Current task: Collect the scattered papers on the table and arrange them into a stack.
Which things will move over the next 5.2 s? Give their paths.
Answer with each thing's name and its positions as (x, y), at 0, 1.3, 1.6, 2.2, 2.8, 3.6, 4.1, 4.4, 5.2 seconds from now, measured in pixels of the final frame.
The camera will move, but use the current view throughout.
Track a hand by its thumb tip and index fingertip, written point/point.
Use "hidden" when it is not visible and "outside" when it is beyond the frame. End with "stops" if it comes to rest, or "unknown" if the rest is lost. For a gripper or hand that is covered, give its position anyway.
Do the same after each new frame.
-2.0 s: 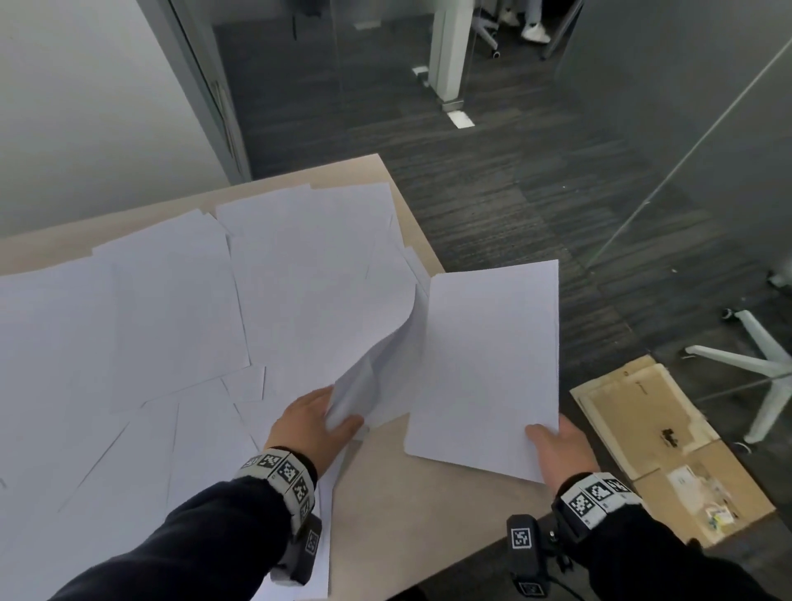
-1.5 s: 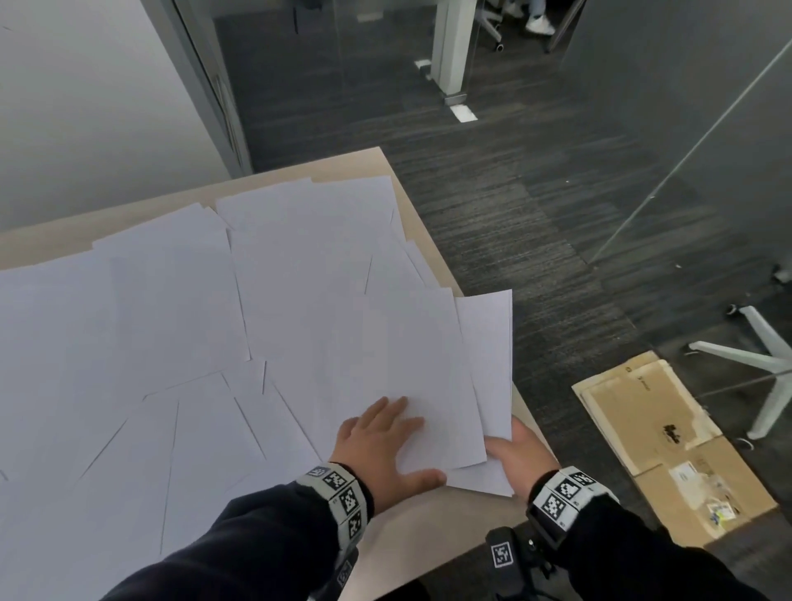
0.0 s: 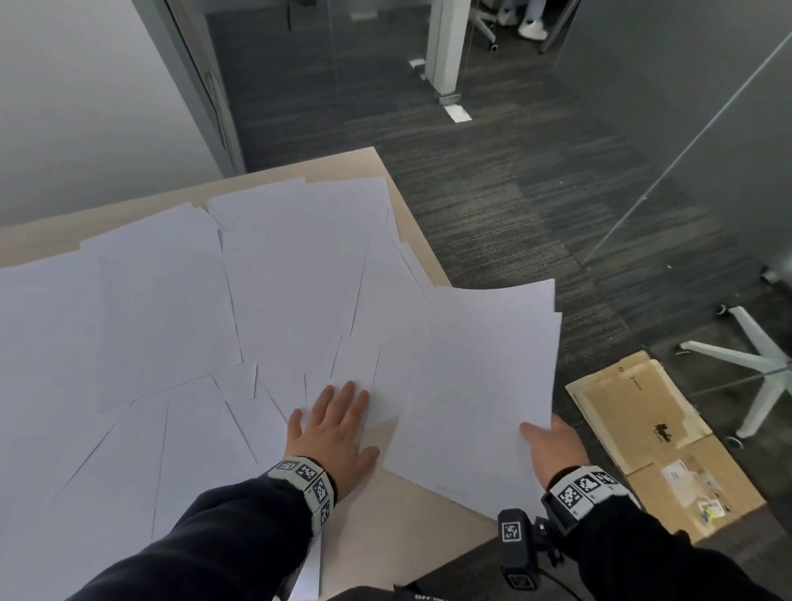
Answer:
stack of white paper: (480, 394) (533, 379) (511, 374) (453, 393) (451, 395) (449, 390) (467, 407) (469, 409) (521, 406)
white paper sheet: (390, 366) (402, 365) (402, 355) (447, 384) hidden hidden hidden hidden hidden
white paper sheet: hidden hidden hidden hidden hidden hidden (350, 367) (352, 364) (389, 384)
left hand: (375, 442)/(363, 386) (398, 410)/(382, 359) (394, 389)/(383, 373) (445, 488)/(458, 430) (398, 396)/(386, 340) (387, 384)/(367, 335) (413, 455)/(403, 391) (401, 442)/(390, 378) (405, 471)/(396, 400)
right hand: (527, 427)/(520, 422) (572, 418)/(566, 414) (552, 410)/(548, 402) (485, 412)/(489, 406) (494, 406)/(487, 404) (490, 414)/(486, 410) (491, 418)/(490, 420) (495, 422)/(495, 420) (557, 428)/(561, 425)

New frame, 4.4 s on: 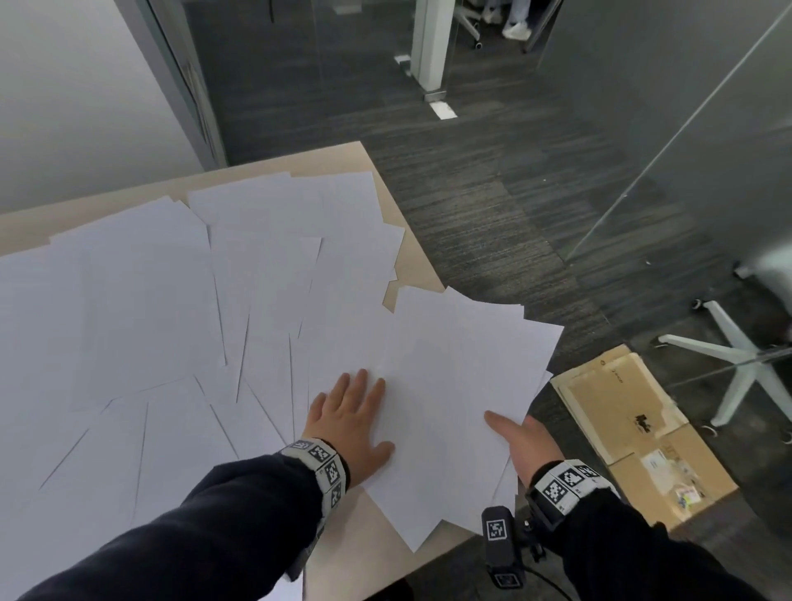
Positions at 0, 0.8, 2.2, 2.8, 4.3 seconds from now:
stack of white paper: (458, 403) (510, 399) (518, 401) (451, 408) (447, 429)
white paper sheet: (340, 359) (378, 379) (382, 338) (419, 414) hidden
left hand: (391, 438)/(379, 373) (396, 466)/(385, 395) (373, 389)/(363, 385) (433, 471)/(436, 410) (395, 428)/(392, 397)
right hand: (484, 415)/(484, 413) (545, 419)/(548, 416) (561, 422)/(563, 423) (493, 400)/(494, 407) (492, 408)/(494, 411)

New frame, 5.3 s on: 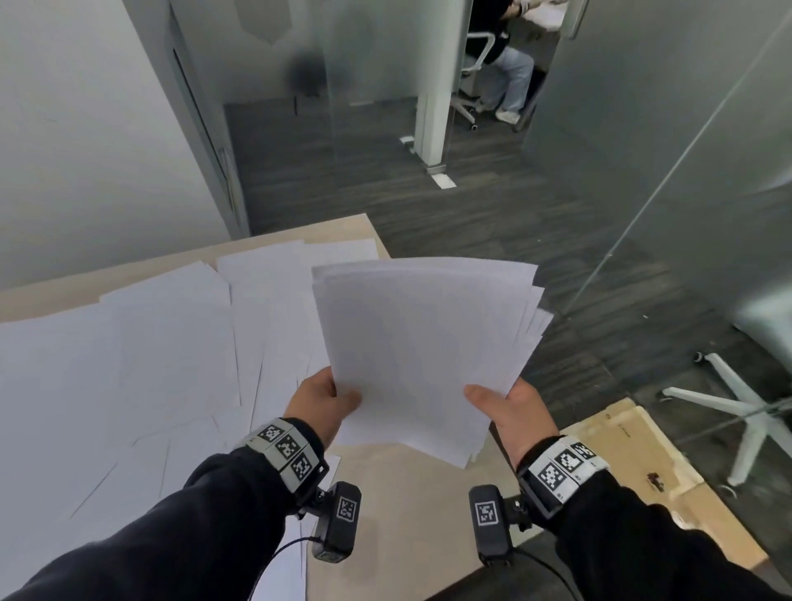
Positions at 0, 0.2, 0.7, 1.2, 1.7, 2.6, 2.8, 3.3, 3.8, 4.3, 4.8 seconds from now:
stack of white paper: (421, 353) (414, 373) (426, 396) (423, 384) (425, 380) (421, 392) (423, 394) (420, 401) (425, 398) (433, 432) (428, 471)
left hand: (358, 396)/(365, 376) (363, 412)/(364, 386) (364, 428)/(368, 400) (368, 418)/(367, 395) (373, 413)/(373, 394) (369, 419)/(372, 404) (369, 420)/(373, 406) (369, 426)/(372, 411) (366, 430)/(371, 415) (384, 441)/(380, 422) (357, 441)/(356, 436)
right hand: (467, 388)/(466, 374) (460, 402)/(461, 384) (461, 432)/(458, 424) (458, 421)/(456, 411) (457, 419)/(457, 411) (519, 322)/(484, 339) (506, 352)/(489, 346) (517, 360)/(482, 350) (478, 432)/(465, 411) (490, 447)/(475, 431) (497, 429)/(509, 449)

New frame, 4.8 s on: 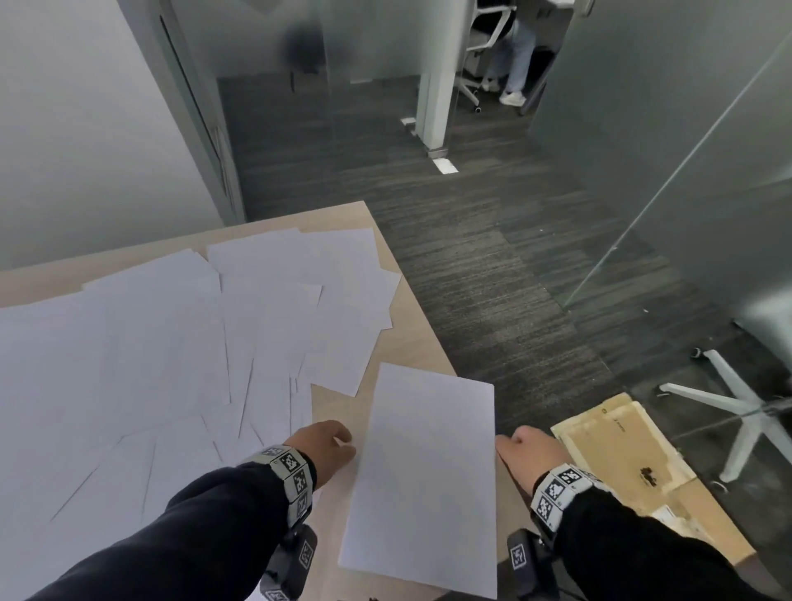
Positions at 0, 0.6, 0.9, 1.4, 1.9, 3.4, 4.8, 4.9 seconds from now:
bunch of white paper sheets: hidden (345, 323) (345, 323) (344, 322) (341, 314) (338, 325) (306, 338) (308, 335)
left hand: (352, 445)/(352, 439) (271, 358)/(275, 348) (289, 359)/(287, 326) (290, 371)/(287, 327) (323, 379)/(329, 329) (298, 357)/(318, 321) (242, 336)/(212, 310) (266, 339)/(242, 310)
right hand: (498, 437)/(509, 457) (372, 328)/(374, 326) (370, 311)/(388, 303) (367, 304)/(370, 307) (373, 314)/(369, 315) (388, 309)/(383, 313) (343, 321)/(345, 320) (336, 322)/(339, 321)

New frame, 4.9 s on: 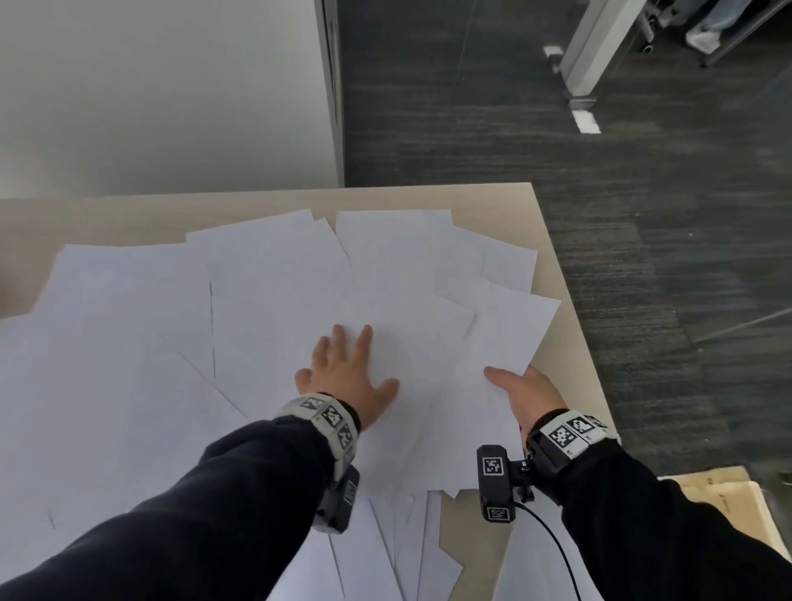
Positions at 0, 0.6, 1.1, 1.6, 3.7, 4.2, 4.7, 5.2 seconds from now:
bunch of white paper sheets: (439, 372) (436, 384) (435, 393) (440, 402) (505, 441) (449, 587) (461, 591) (447, 600)
left hand: (394, 377)/(366, 323) (407, 400)/(384, 339) (388, 400)/(369, 336) (391, 408)/(382, 347) (309, 497)/(282, 449) (332, 566)/(333, 582) outside/(347, 583) outside/(337, 591)
right hand: (483, 370)/(484, 365) (480, 371)/(483, 372) (509, 368)/(493, 373) (490, 406)/(487, 392) (635, 545)/(652, 516) (551, 566)/(552, 556) (575, 549)/(563, 559) (576, 548)/(573, 576)

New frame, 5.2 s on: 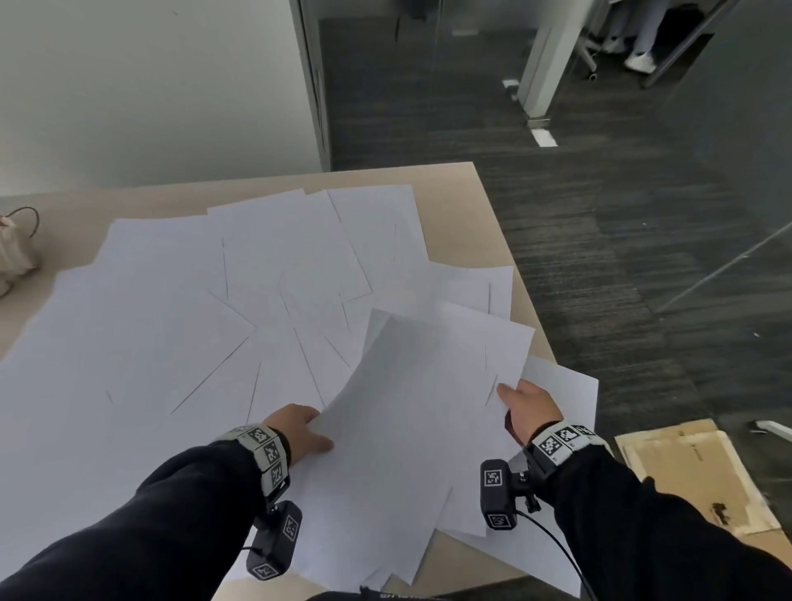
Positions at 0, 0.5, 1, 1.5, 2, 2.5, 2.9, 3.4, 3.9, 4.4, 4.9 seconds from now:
bunch of white paper sheets: (408, 434) (406, 434) (412, 425) (426, 435) (443, 423) (473, 356) (451, 335) (411, 352) (398, 364) (387, 254) (399, 316)
left hand: (331, 444)/(325, 434) (311, 439)/(326, 424) (308, 429)/(319, 415) (371, 426)/(369, 405) (388, 434)/(372, 377) (412, 349)/(378, 308) (384, 330)/(391, 304) (342, 332)/(346, 299) (333, 374)/(349, 357) (302, 281)/(317, 263) (327, 341)/(335, 313)
right hand: (501, 387)/(498, 403) (496, 383)/(490, 395) (512, 385)/(507, 388) (482, 390)/(481, 389) (495, 417)/(494, 411) (529, 377)/(531, 368) (507, 331)/(520, 301) (468, 325)/(465, 306) (461, 351)/(456, 339) (465, 285)/(462, 284) (453, 337)/(453, 328)

